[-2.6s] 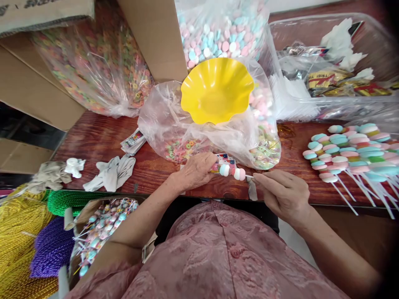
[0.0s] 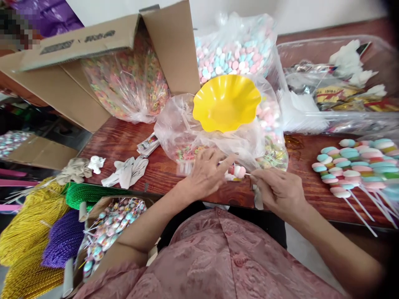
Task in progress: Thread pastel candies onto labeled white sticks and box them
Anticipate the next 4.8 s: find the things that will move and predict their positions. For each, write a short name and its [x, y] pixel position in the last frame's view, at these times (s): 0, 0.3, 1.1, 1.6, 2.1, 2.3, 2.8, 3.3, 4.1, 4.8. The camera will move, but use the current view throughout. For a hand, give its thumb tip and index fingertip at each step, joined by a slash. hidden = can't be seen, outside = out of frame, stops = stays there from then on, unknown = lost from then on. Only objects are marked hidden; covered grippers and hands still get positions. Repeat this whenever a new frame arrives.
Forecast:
pastel candy skewer: [233, 171] [235, 157] [210, 162] [208, 163] [208, 161] [206, 162] [205, 165] [205, 164] [208, 168] [207, 168]
printed clear candy wrapper: [214, 153] [211, 137] [186, 139] [181, 145] [185, 147] [184, 149] [185, 151] [185, 152] [190, 157] [192, 157]
left hand: [228, 178]/[236, 159] [224, 178]/[218, 159] [183, 123]/[190, 141] [170, 131]/[188, 148] [183, 131]/[198, 149] [180, 135]/[197, 151] [180, 140]/[199, 155] [171, 138]/[188, 136] [180, 140]/[190, 155] [184, 142]/[192, 157]
right hand: [255, 179]/[249, 180] [254, 176]/[250, 177] [234, 181]/[229, 179] [225, 177]/[223, 182] [228, 174]/[221, 171] [225, 175]/[220, 175] [222, 176]/[219, 180] [223, 178]/[220, 182] [230, 184]/[223, 179] [227, 186]/[220, 181]

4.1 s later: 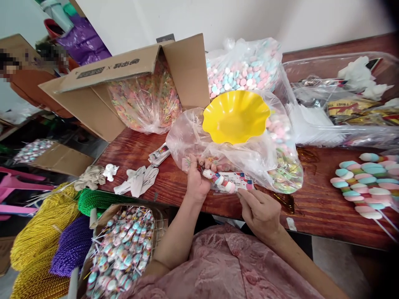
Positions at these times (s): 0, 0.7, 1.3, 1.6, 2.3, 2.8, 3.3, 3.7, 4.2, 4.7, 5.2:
pastel candy skewer: [219, 179] [217, 180] [218, 178] [219, 173] [215, 168] [211, 175] [205, 169] [204, 166] [205, 171] [217, 188] [227, 191]
printed clear candy wrapper: [201, 169] [202, 169] [204, 167] [204, 166] [205, 159] [202, 169] [203, 167] [202, 166] [205, 171] [217, 188] [227, 191]
left hand: [191, 152]/[201, 167] [195, 153]/[203, 168] [205, 152]/[211, 169] [210, 157]/[211, 166] [207, 168]/[216, 162] [200, 153]/[203, 167] [208, 157]/[211, 170] [214, 162]/[214, 178] [237, 186]/[247, 190] [232, 179]/[224, 187] [233, 175]/[232, 183]
right hand: [241, 198]/[234, 192] [238, 199]/[230, 194] [237, 192]/[233, 195] [240, 184]/[235, 185] [231, 183]/[227, 186] [228, 188]/[228, 193] [223, 184]/[224, 190] [224, 189]/[227, 200] [232, 176]/[232, 182] [238, 165]/[242, 172] [234, 180]/[232, 185]

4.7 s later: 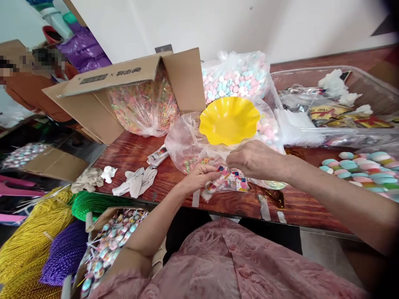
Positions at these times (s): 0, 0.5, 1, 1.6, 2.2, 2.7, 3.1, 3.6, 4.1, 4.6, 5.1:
pastel candy skewer: [213, 184] [222, 187] [217, 196] hidden hidden [221, 201] [220, 202] [238, 202] [232, 203] [229, 205] [226, 201]
printed clear candy wrapper: [213, 184] [222, 187] [217, 196] hidden hidden [221, 201] [220, 202] [238, 202] [232, 203] [229, 205] [226, 201]
left hand: [227, 175]/[219, 183] [228, 172]/[227, 180] [227, 179]/[224, 188] [234, 203]/[228, 208] [239, 212]/[234, 220] [228, 188]/[225, 189] [226, 188]/[224, 191] [250, 194]/[249, 197] [246, 194]/[245, 196] [242, 195]/[240, 201] [233, 190]/[233, 198]
right hand: [232, 163]/[235, 170] [228, 177]/[227, 182] [235, 177]/[229, 170] [234, 203]/[236, 208] [241, 208]/[240, 214] [264, 196]/[264, 199] [263, 193]/[263, 198] [260, 191]/[262, 198] [252, 200]/[251, 198] [250, 205]/[254, 210] [236, 189]/[225, 183]

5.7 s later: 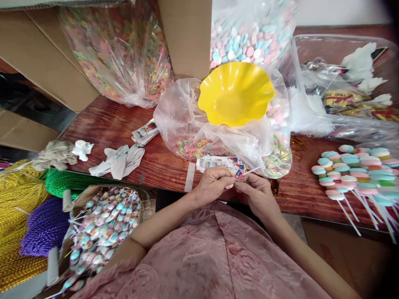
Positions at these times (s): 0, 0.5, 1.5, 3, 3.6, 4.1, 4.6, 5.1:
pastel candy skewer: [229, 182] [214, 210] [209, 220] [211, 201] [218, 170] [224, 156] [233, 168] [156, 189]
printed clear candy wrapper: [230, 180] [214, 210] [209, 220] [212, 203] [217, 169] [224, 156] [233, 168] [156, 189]
gold twist tie: hidden [233, 199] hidden [226, 213] [223, 191] [221, 175] [187, 194] [157, 212]
left hand: [236, 178]/[231, 189] [232, 213]/[230, 211] [223, 236]/[233, 220] [207, 208]/[215, 204] [221, 212]/[221, 215] [220, 180]/[226, 169] [222, 183]/[222, 178] [152, 200]/[158, 202]
right hand: [235, 183]/[235, 184] [242, 214]/[235, 215] unknown

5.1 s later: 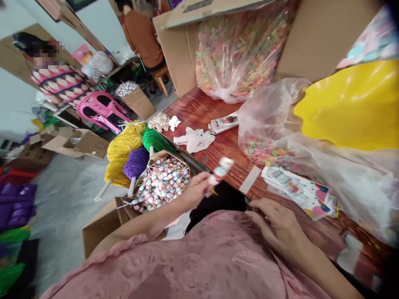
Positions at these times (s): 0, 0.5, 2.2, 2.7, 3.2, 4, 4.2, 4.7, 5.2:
pastel candy skewer: hidden hidden hidden [391, 228] outside [353, 224] [348, 222] [331, 221] [320, 213]
printed clear candy wrapper: [298, 190] [298, 190] [298, 190] [300, 191] [302, 194] [305, 194] [310, 194] [295, 205] [290, 198]
left hand: [215, 179]/[216, 184] [195, 162]/[198, 154] [300, 191]/[296, 195] [302, 188]/[301, 191] [307, 191]/[305, 195] [311, 200]/[309, 203] [318, 209]/[318, 200] [315, 234]/[309, 213] [307, 215]/[300, 205]
right hand: [253, 213]/[251, 211] [312, 234]/[302, 231] unknown

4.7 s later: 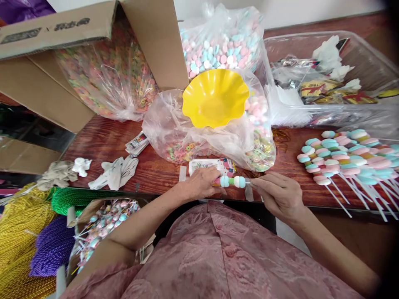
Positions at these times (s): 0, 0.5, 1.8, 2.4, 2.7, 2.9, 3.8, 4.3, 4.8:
pastel candy skewer: [226, 181] [221, 180] [208, 183] [206, 192] [204, 175] [206, 172] [207, 200] hidden hidden
printed clear candy wrapper: [215, 180] [212, 177] [208, 183] [206, 192] [206, 174] [208, 171] [207, 200] hidden hidden
left hand: [226, 194]/[219, 183] [219, 184]/[213, 180] [200, 186]/[204, 183] [222, 180]/[219, 183] [210, 165]/[209, 170] [211, 165]/[213, 168] [218, 182]/[217, 190] [213, 194]/[210, 202] [215, 197]/[211, 205]
right hand: [258, 186]/[248, 184] [252, 187]/[245, 192] [225, 187]/[222, 191] [226, 177]/[216, 179] [222, 166]/[223, 149] [212, 172]/[211, 171] [225, 181]/[210, 182] [221, 193]/[216, 193] [225, 191]/[224, 196]

